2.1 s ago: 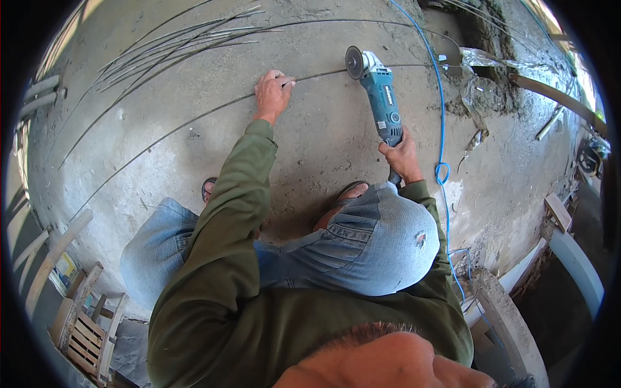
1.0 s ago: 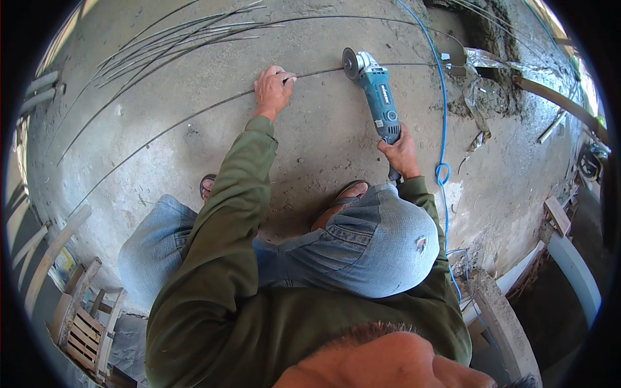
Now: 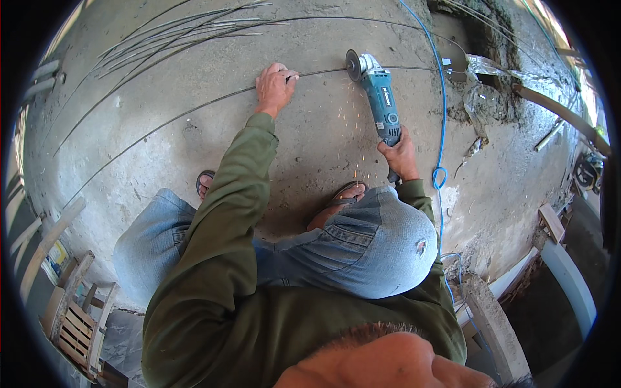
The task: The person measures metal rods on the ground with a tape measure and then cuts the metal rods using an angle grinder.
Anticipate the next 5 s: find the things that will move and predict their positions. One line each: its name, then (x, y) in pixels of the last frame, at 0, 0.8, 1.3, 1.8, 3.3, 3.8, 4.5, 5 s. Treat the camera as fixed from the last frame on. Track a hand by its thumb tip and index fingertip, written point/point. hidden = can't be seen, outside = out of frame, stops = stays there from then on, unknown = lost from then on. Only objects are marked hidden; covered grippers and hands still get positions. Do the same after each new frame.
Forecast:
teal angle grinder: (381, 101) (380, 99) (380, 100) (385, 99) (388, 96) (389, 92) (393, 91) (394, 89)
long thin metal rod: (218, 100) (217, 101) (217, 99) (224, 96) (222, 92) stops
left hand: (295, 78)/(295, 75) (296, 79)/(295, 75) (298, 78)/(296, 74) (301, 75)/(298, 72) (302, 73)/(306, 68) (305, 70)/(307, 67) stops
right hand: (380, 144)/(394, 127) (378, 143)/(391, 131) (380, 144)/(392, 132) (383, 144)/(395, 128) (386, 143)/(398, 131) (388, 140)/(402, 130) (391, 140)/(403, 128) (393, 139)/(405, 128)

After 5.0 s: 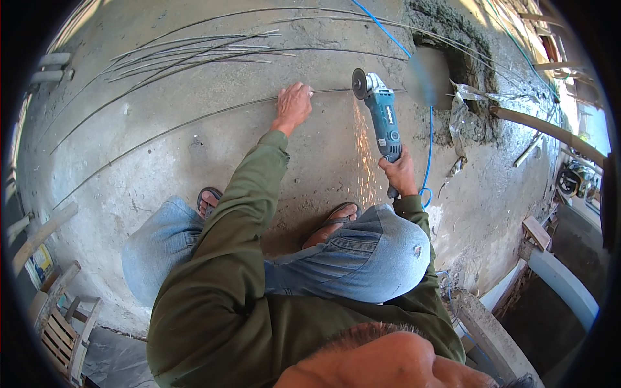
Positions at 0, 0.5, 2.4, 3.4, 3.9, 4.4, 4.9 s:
teal angle grinder: (384, 117) (385, 118) (441, 141) (405, 124) stops
long thin metal rod: (229, 109) (230, 106) (230, 80) (242, 101) stops
left hand: (308, 95)/(309, 94) (307, 94)/(309, 93) (305, 62)/(281, 71) (317, 90)/(297, 95) stops
right hand: (383, 162)/(393, 152) (383, 161)/(393, 151) (411, 172)/(420, 165) (396, 171)/(404, 158) (392, 173)/(399, 161) (391, 171)/(399, 159) (393, 170)/(403, 155)

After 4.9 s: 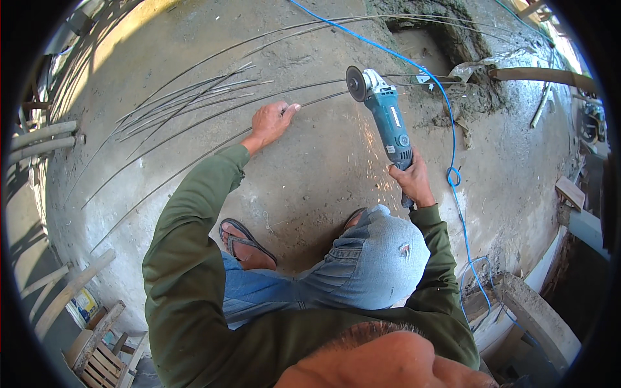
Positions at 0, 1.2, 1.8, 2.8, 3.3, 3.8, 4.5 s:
teal angle grinder: (389, 119) (420, 121) (441, 123) (443, 125) (432, 114) (395, 63) (362, 78)
long thin metal rod: (242, 133) (212, 139) (202, 164) (211, 147) (191, 149) (190, 133) (187, 150)
left hand: (298, 107)/(283, 118) (306, 96)/(296, 103) (346, 115)/(333, 121) (358, 117)/(351, 116) (304, 108)/(300, 99) (187, 148)/(183, 141) (182, 153)/(182, 149)
right hand: (393, 168)/(402, 149) (409, 169)/(419, 161) (427, 160)/(434, 153) (430, 162)/(436, 159) (425, 150)/(431, 142) (384, 112)/(391, 100) (358, 126)/(367, 115)

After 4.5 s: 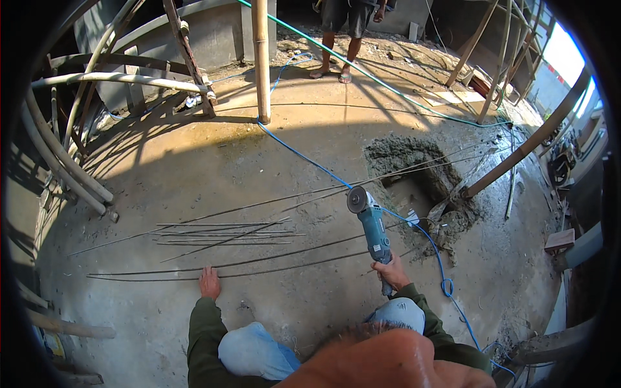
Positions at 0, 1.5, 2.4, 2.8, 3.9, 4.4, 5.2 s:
teal angle grinder: (374, 231) (377, 234) (374, 239) (373, 235) (370, 241) stops

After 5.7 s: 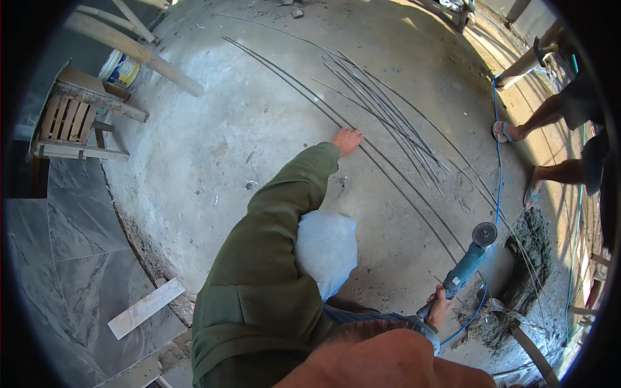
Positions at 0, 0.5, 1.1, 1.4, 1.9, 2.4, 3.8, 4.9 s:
teal angle grinder: (465, 267) (464, 265) (458, 273) (459, 266) (456, 271) (473, 287) (461, 282) (461, 285)
long thin metal rod: (359, 145) (358, 143) (353, 140) (359, 138) (362, 147) (362, 133) (369, 149) (371, 146)
left hand: (355, 142)/(358, 139) (358, 140)/(361, 137) (349, 135)/(352, 132) (355, 135)/(358, 127) (364, 143)/(366, 136) (374, 134)/(378, 126) (375, 184)/(385, 164) (381, 184)/(390, 168)
right hand: (441, 285)/(444, 286) (437, 287)/(443, 288) (430, 291)/(436, 290) (431, 287)/(438, 283) (427, 286)/(431, 285) (444, 299)/(445, 302) (432, 295)/(435, 297) (435, 298)/(436, 299)

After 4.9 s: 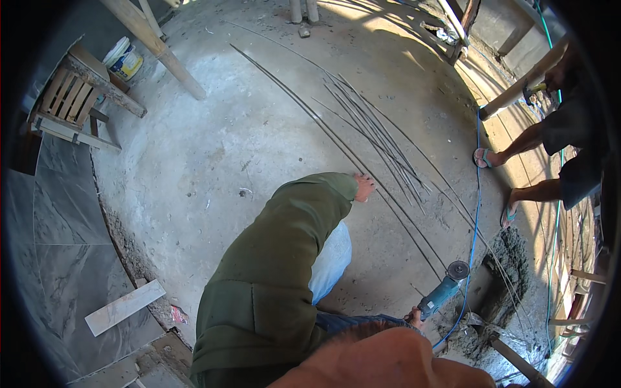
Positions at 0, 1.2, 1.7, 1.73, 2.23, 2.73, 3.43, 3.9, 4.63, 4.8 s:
teal angle grinder: (440, 294) (435, 290) (442, 293) (443, 294) (442, 312) (435, 307) stops
long thin metal rod: (355, 165) (348, 166) (344, 161) (344, 160) (347, 166) (343, 165) (352, 165) stops
left hand: (363, 201)/(371, 187) (359, 180)/(358, 180) (357, 180)/(362, 172) (359, 182)/(365, 173) (358, 183)/(362, 177) (357, 183)/(357, 181) (362, 182)/(367, 180) (366, 185)/(369, 182) stops
right hand: (415, 307)/(415, 308) (406, 303)/(411, 303) (412, 303)/(415, 305) (413, 305)/(416, 308) (414, 320)/(415, 323) (408, 315)/(410, 316) (412, 315)/(413, 317) (412, 317)/(412, 320) stops

